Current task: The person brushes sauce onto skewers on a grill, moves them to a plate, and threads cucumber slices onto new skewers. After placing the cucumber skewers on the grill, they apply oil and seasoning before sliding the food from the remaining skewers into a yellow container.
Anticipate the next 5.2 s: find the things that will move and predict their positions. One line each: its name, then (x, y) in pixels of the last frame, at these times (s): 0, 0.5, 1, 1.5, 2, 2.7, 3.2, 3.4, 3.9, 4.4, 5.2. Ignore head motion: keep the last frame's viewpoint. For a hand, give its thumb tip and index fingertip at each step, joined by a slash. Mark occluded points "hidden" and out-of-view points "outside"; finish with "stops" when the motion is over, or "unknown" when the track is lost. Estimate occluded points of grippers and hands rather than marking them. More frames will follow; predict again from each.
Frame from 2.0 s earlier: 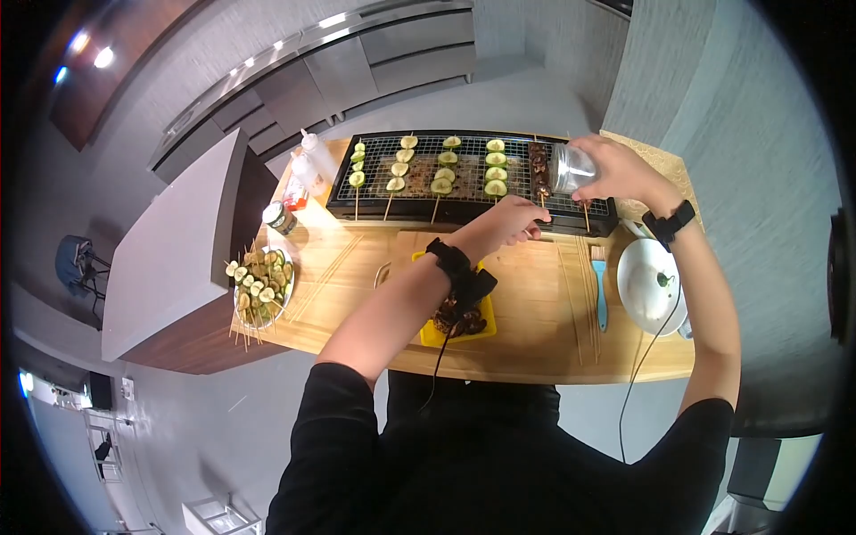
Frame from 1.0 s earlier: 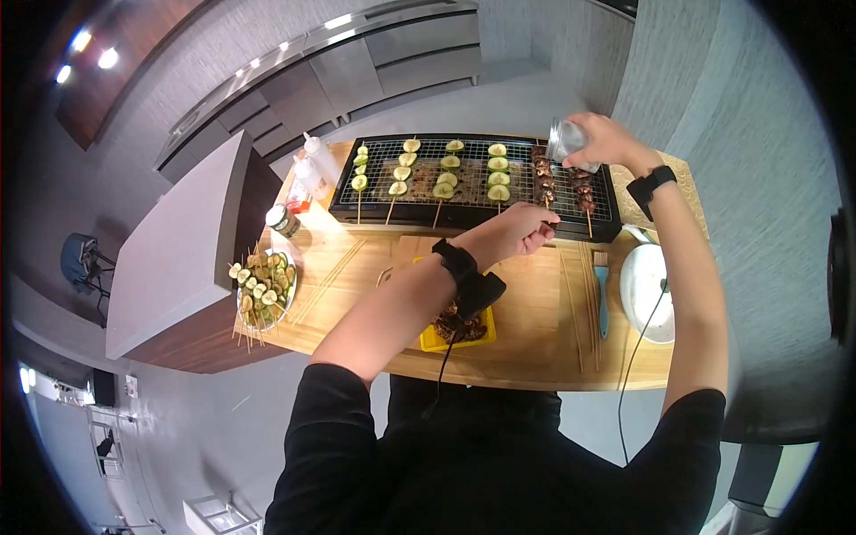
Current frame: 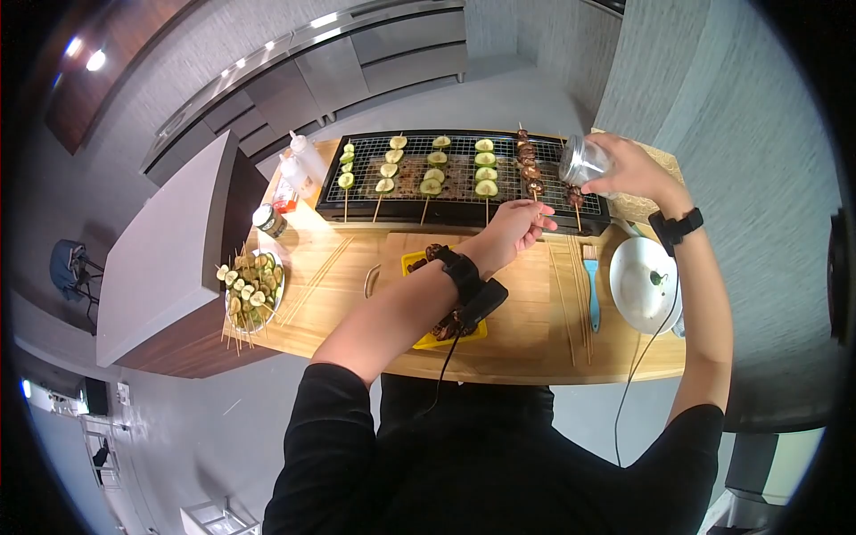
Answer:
clear seasoning shaker with metal lid: (584, 160) (570, 178) (561, 159) (554, 131) (596, 144) (605, 168) (593, 137) (592, 138) (613, 169) stops
mushroom skewer: (574, 193) (574, 193) (574, 193) (574, 193) (574, 193) (574, 193) (598, 174) (592, 172) (579, 171) stops
left hand: (540, 214)/(550, 212) (541, 215)/(551, 220) (546, 216)/(551, 225) (553, 228)/(552, 238) (582, 243)/(581, 249) (590, 235)/(591, 242) (589, 222)/(590, 228) (589, 217)/(591, 227) (584, 217)/(591, 227) (579, 226)/(588, 233) (578, 223)/(587, 227)
right hand: (590, 190)/(588, 140) (580, 206)/(570, 155) (569, 187)/(564, 137) (559, 156)/(556, 112) (601, 171)/(600, 118) (613, 197)/(607, 147) (599, 164)/(598, 119) (598, 166)/(600, 119) (617, 197)/(623, 147) (618, 207)/(618, 154) (617, 205)/(618, 152)

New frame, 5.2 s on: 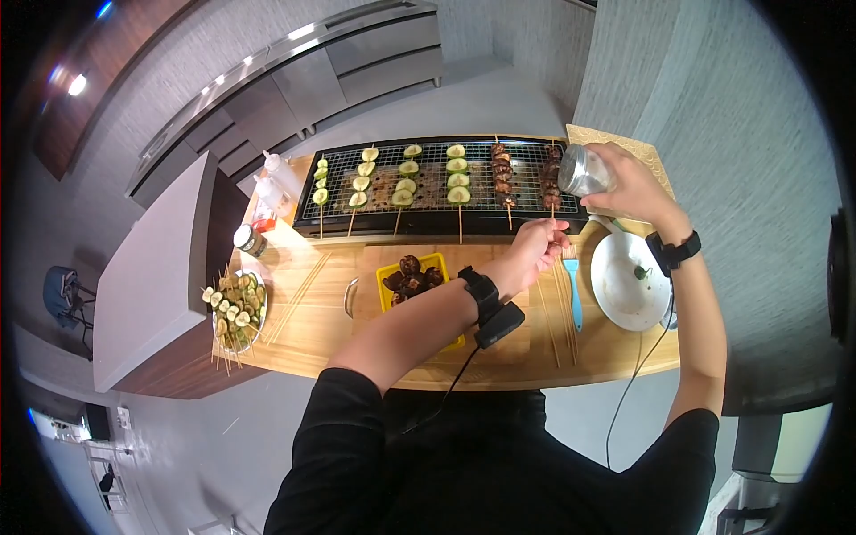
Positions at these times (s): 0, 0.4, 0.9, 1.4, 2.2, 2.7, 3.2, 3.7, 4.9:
clear seasoning shaker with metal lid: (584, 171) (583, 173) (583, 173) (578, 176) (565, 146) (596, 172) (576, 288) (383, 186) (261, 226)
mushroom skewer: (551, 175) (530, 175) (545, 175) stops
left hand: (554, 223)/(564, 226) (545, 219)/(556, 225) (554, 220)/(560, 226) (551, 220)/(558, 229) (558, 239)/(560, 251) (374, 197)/(385, 220) (285, 210)/(301, 224) (299, 213)/(315, 230) (268, 235)/(240, 220)
right hand: (592, 202)/(590, 148) (590, 202)/(589, 149) (592, 203)/(590, 150) (587, 204)/(582, 152) (568, 168)/(571, 123) (591, 202)/(607, 148) (549, 309)/(593, 264) (357, 224)/(380, 148) (270, 256)/(260, 210)

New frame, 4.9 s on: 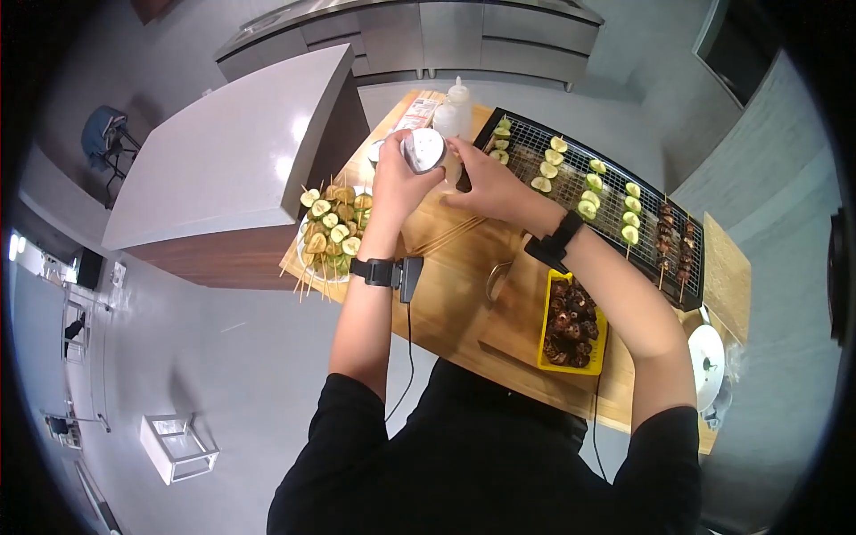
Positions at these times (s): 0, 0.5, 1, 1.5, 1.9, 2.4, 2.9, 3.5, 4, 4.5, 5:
clear seasoning shaker with metal lid: (428, 155) (420, 162) (419, 162) (416, 169) stops
blue basting brush: (671, 343) (671, 343) (671, 343) (671, 343) (671, 343) (671, 343) (665, 350) (689, 353) (702, 212) (546, 148) (520, 142)
left hand: (440, 171)/(406, 136) (429, 176)/(403, 141) (430, 179)/(405, 141) (516, 178)/(512, 166) (569, 210)/(566, 216) (547, 203)/(546, 211) (538, 197)/(538, 205) (481, 165)/(484, 178) (484, 178)/(481, 197) (495, 189)/(486, 205) (495, 190)/(492, 207)
right hand: (443, 198)/(448, 140) (469, 213)/(470, 157) (503, 224)/(499, 170) (657, 315)/(672, 285) (677, 379)/(678, 374) (668, 370)/(671, 371) (660, 372)/(666, 378) (680, 375)/(682, 380) (711, 249)/(697, 251) (571, 154)/(569, 150) (539, 145)/(540, 143)

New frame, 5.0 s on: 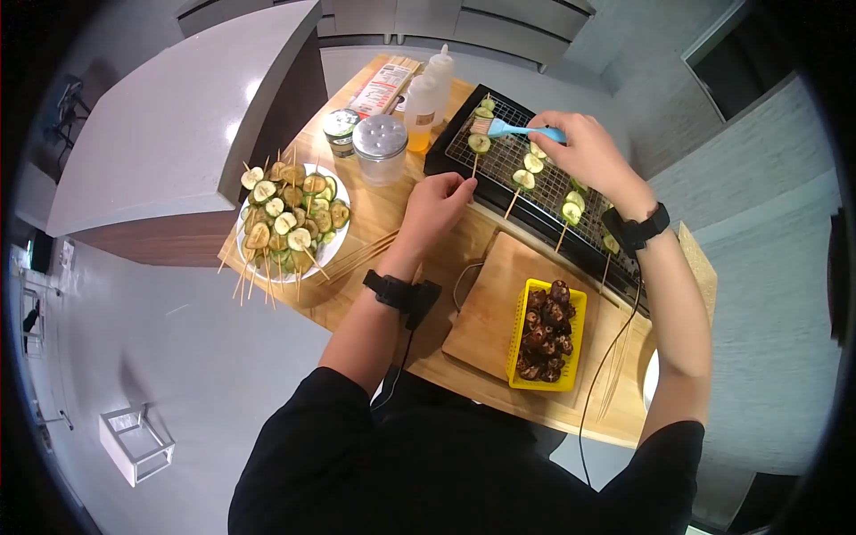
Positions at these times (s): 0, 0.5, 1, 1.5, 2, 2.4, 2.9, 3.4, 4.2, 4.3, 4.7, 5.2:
blue basting brush: (508, 128) (506, 141) (513, 128) (512, 111) (515, 98) (529, 119) (510, 137) (509, 127) (515, 108) (511, 123) (507, 147) (559, 160)
left hand: (473, 181)/(466, 199) (474, 181)/(465, 200) (474, 181)/(464, 201) (477, 185)/(465, 200) (479, 183)/(467, 199) (477, 178)/(475, 199) (472, 179)/(469, 200) (471, 181)/(468, 202) (473, 180)/(469, 201) (473, 182)/(469, 202) (473, 182)/(470, 201) (485, 199)/(480, 217)
right hand: (536, 139)/(535, 135) (534, 141)/(531, 138) (536, 126)/(537, 124) (534, 113)/(537, 113) (540, 105)/(540, 105) (558, 127)/(558, 126) (538, 146)/(538, 144) (534, 129)/(534, 128) (536, 116)/(537, 117) (535, 124)/(537, 126) (534, 150)/(535, 150) (586, 170)/(584, 170)

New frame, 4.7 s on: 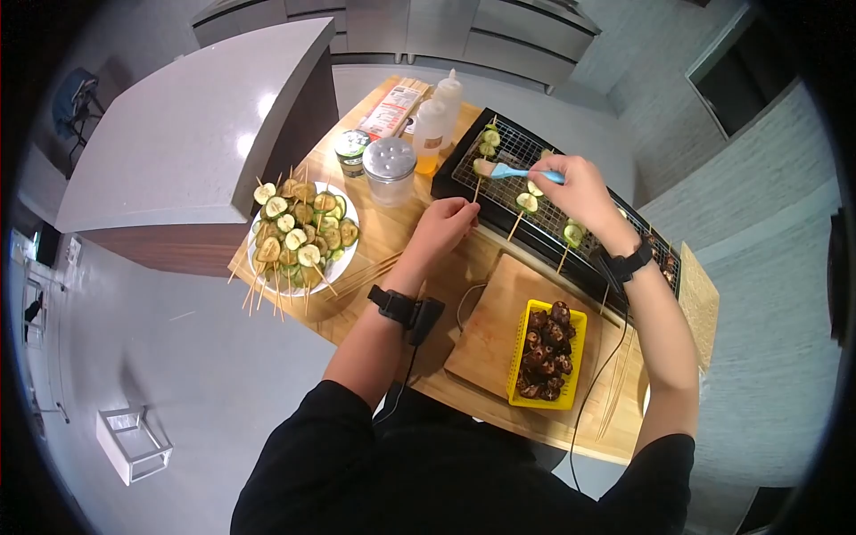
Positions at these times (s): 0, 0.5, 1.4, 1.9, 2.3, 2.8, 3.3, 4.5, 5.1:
blue basting brush: (511, 171) (562, 184) (566, 195) (571, 184) (574, 163) (584, 170) (592, 186) (563, 176) (562, 157)
left hand: (478, 205)/(474, 223) (489, 222)/(484, 239) (513, 236)/(518, 250) (515, 240)/(517, 255) (517, 239)/(516, 255) (521, 235)/(517, 252) (520, 239)/(522, 257) (518, 245)/(517, 261) (520, 245)/(516, 261)
right hand: (536, 174)/(537, 174) (586, 193)/(585, 193) (588, 210)/(586, 210) (594, 191)/(592, 191) (594, 174)/(592, 174) (606, 182)/(604, 181) (614, 198)/(612, 197) (583, 190)/(583, 190) (581, 163)/(580, 166)

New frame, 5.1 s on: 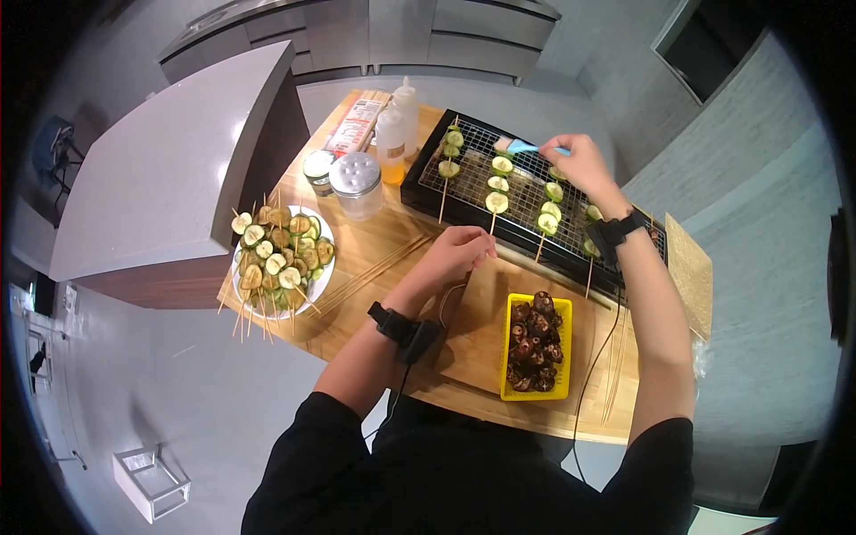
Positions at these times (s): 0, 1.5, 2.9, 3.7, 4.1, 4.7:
blue basting brush: (526, 147) (537, 191) (525, 146) (600, 182) (614, 202) (602, 224)
left hand: (492, 241)/(491, 257) (493, 235)/(492, 256) (489, 235)/(487, 254) (505, 254)/(508, 268) (519, 279)/(514, 276) (551, 256)/(535, 260)
right hand: (546, 150)/(546, 153) (562, 202)/(559, 203) (544, 155)/(543, 158) (636, 194)/(623, 192) (641, 217)/(631, 211) (624, 224)/(618, 220)

